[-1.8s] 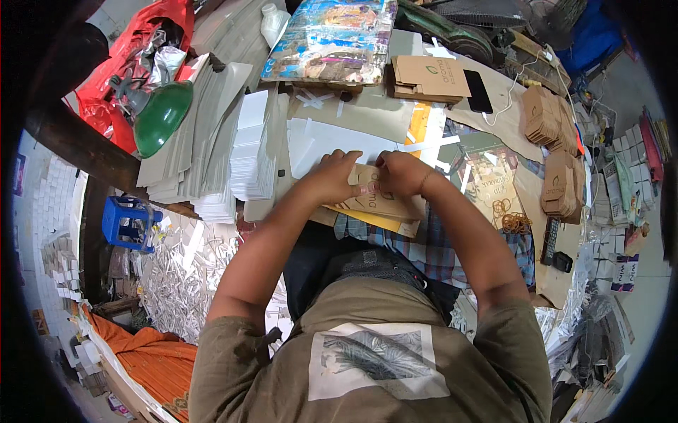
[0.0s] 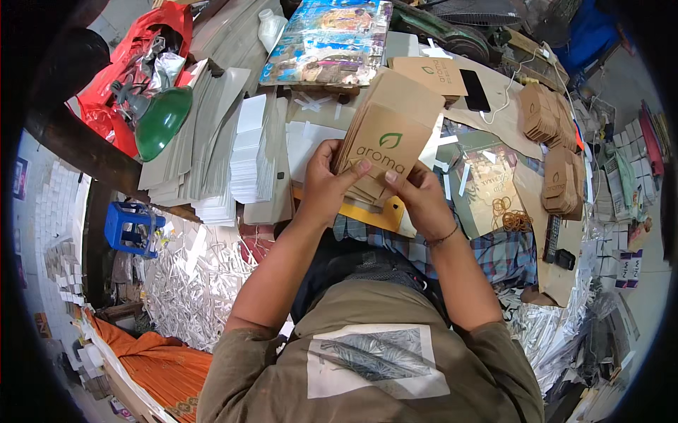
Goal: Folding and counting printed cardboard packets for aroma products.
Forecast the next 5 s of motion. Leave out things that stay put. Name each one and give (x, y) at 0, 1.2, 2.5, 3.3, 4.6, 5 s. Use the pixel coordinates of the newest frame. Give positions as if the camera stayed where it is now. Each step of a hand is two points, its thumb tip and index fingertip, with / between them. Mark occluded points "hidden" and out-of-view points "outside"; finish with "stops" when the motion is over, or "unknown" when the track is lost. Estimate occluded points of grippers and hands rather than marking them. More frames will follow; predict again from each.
stack of folded brown aroma packets: (388, 135) (374, 181) (377, 174) (374, 179) (346, 186) (341, 187)
left hand: (367, 164)/(355, 149) (361, 202)/(346, 143) (353, 192)/(356, 159) (355, 190)/(363, 159) (392, 204)/(397, 161) (376, 188)/(387, 149)
right hand: (388, 174)/(391, 154) (398, 195)/(411, 154) (400, 191)/(404, 161) (391, 198)/(381, 158) (397, 228)/(396, 154) (399, 221)/(414, 187)

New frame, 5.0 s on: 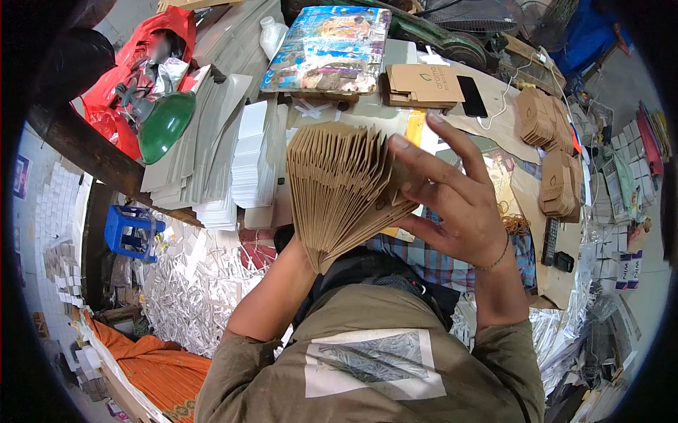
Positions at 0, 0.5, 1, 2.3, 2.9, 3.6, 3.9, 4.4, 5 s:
stack of folded brown aroma packets: (341, 190) (340, 188) (345, 189) (350, 191) (349, 191) (360, 196) (362, 195) (365, 199) (375, 203)
left hand: (375, 192)/(386, 154) (355, 176)/(371, 158) (349, 166)/(384, 154) (351, 167)/(390, 151) (352, 165)/(389, 149) (361, 165)/(401, 157) (372, 166)/(406, 150) (370, 175)/(401, 159) (362, 167)/(400, 163)
right hand: (398, 223)/(412, 190) (403, 212)/(415, 193) (407, 218)/(374, 151) (405, 212)/(367, 164) (407, 206)/(405, 186) (415, 222)/(367, 158) (413, 215)/(386, 167) (420, 224)/(395, 182) (420, 228)/(369, 159)

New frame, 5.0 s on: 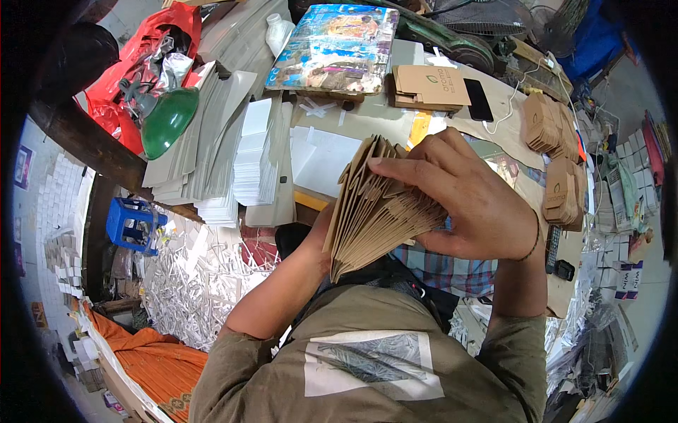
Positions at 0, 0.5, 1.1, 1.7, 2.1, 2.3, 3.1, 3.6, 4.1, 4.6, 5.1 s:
stack of folded brown aroma packets: (377, 206) (379, 182) (373, 190) (369, 190) (370, 182) (374, 184) (384, 184) (399, 199) (402, 203) (409, 210) (381, 214)
rubber band: hidden hidden hidden hidden hidden hidden hidden hidden (495, 223) (466, 221) (420, 217)
left hand: (365, 168)/(404, 166) (370, 184)/(353, 164) (360, 207)/(360, 164) (357, 204)/(362, 170) (354, 188)/(362, 166) (360, 192)/(365, 169) (380, 189)/(374, 171) (394, 202)/(390, 186) (392, 206)/(396, 183) (389, 212)/(399, 185) (351, 229)/(365, 173)
right hand: (422, 233)/(372, 162) (387, 206)/(401, 130) (390, 213)/(401, 150) (383, 212)/(383, 160) (387, 194)/(381, 164) (388, 199)/(382, 165) (408, 181)/(406, 166) (442, 217)/(445, 207) (480, 220)/(484, 224) (416, 198)/(411, 180) (463, 186)/(452, 207)

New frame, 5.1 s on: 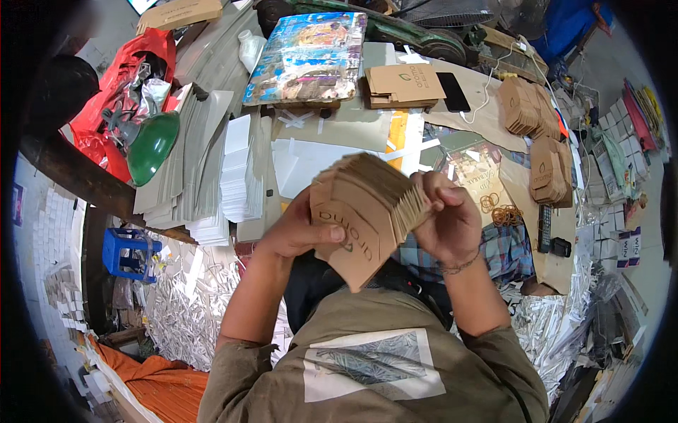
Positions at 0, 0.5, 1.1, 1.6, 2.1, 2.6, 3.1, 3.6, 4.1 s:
stack of folded brown aroma packets: (366, 215) (341, 226) (328, 202) (354, 179) (362, 184) (381, 176) (449, 144) (534, 159) (533, 165)
rubber band: (406, 213) (333, 215) (332, 198) (354, 185) (363, 184) (379, 177) (445, 138) hidden hidden
left hand: (339, 232)/(347, 177) (342, 226)/(341, 171) (326, 198)/(319, 164) (347, 197)/(349, 149) (328, 196)/(335, 174) (347, 185)/(345, 165) (395, 193)/(388, 171) (337, 199)/(333, 180) (339, 201)/(336, 182)
right hand: (443, 177)/(434, 199) (378, 249)/(347, 211) (364, 240)/(371, 232) (371, 196)/(393, 142) (379, 206)/(377, 157) (395, 200)/(405, 152) (462, 163)/(470, 144) (531, 171)/(547, 157) (418, 103)/(425, 78)

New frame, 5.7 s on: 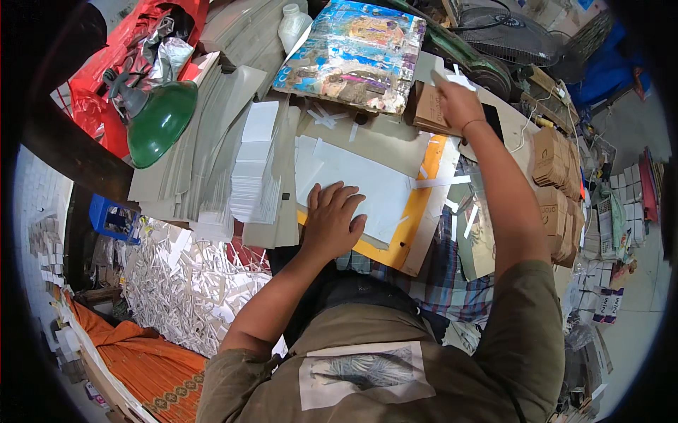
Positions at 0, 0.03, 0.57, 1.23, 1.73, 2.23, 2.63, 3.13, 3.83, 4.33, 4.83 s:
batch of flat brown aroma packets: (436, 108) (438, 107) (433, 211) (391, 218) (375, 198) (379, 206) (374, 208) (374, 212) (364, 209) (362, 194) (362, 199)
right hand: (444, 97)/(443, 92) (454, 92)/(452, 87) (446, 177)/(445, 171) (398, 225)/(414, 188) (397, 214)/(406, 193) (397, 188)/(395, 174) (385, 198)/(389, 181) (392, 194)/(399, 179) (379, 199)/(391, 188) (374, 192)/(386, 179) (376, 208)/(388, 194)

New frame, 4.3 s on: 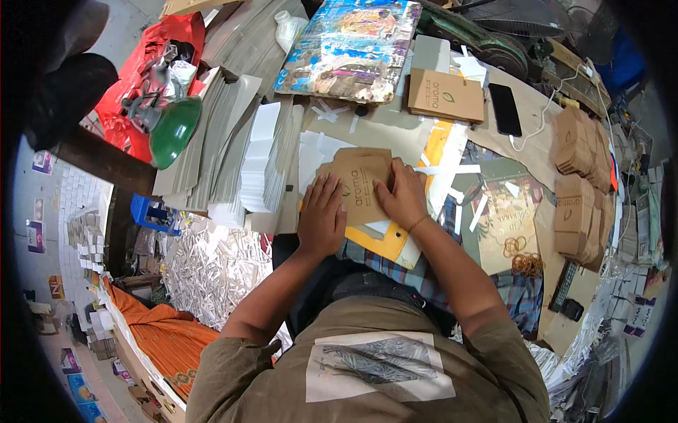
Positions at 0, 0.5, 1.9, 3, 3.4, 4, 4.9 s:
left hand: (341, 210)/(338, 182) (345, 222)/(342, 195) (347, 202)/(345, 176) (350, 205)/(342, 183) (346, 213)/(340, 188) (350, 210)/(344, 185) (349, 204)/(343, 180)
right hand: (377, 184)/(389, 171) (378, 200)/(390, 186) unknown

